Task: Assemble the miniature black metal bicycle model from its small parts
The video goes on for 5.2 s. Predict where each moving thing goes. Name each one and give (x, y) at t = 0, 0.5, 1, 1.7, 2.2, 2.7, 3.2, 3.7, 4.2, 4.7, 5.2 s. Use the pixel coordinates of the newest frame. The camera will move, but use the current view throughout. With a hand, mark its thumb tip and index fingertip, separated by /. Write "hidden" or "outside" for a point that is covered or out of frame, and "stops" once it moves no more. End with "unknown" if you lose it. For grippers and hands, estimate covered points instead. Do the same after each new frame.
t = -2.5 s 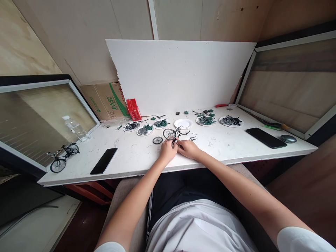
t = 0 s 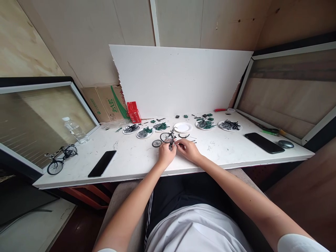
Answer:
right hand: (177, 146)/(175, 145) (177, 144)/(175, 144) (177, 144)/(175, 144) (177, 144)/(179, 146) (177, 143)/(180, 148) (177, 144)/(178, 145) (177, 144)/(177, 146) (177, 143)/(178, 148) (177, 142)/(183, 149) stops

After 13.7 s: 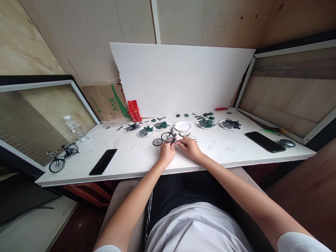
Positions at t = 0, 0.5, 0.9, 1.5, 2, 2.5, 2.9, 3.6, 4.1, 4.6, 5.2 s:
right hand: (177, 143)/(176, 144) (177, 143)/(175, 143) (178, 143)/(178, 144) (178, 142)/(178, 144) (179, 142)/(180, 142) (179, 140)/(183, 145) stops

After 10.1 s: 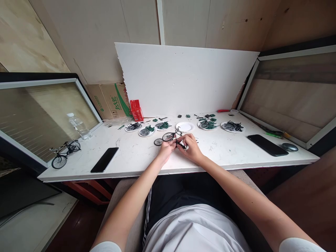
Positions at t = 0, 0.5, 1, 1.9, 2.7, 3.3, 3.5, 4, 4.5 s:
right hand: (179, 145)/(187, 147) (179, 145)/(186, 146) (180, 146)/(186, 147) (178, 145)/(186, 147) (178, 145)/(184, 146) (179, 146)/(185, 146) (178, 146)/(186, 147) (178, 145)/(185, 147) (187, 143)/(186, 145)

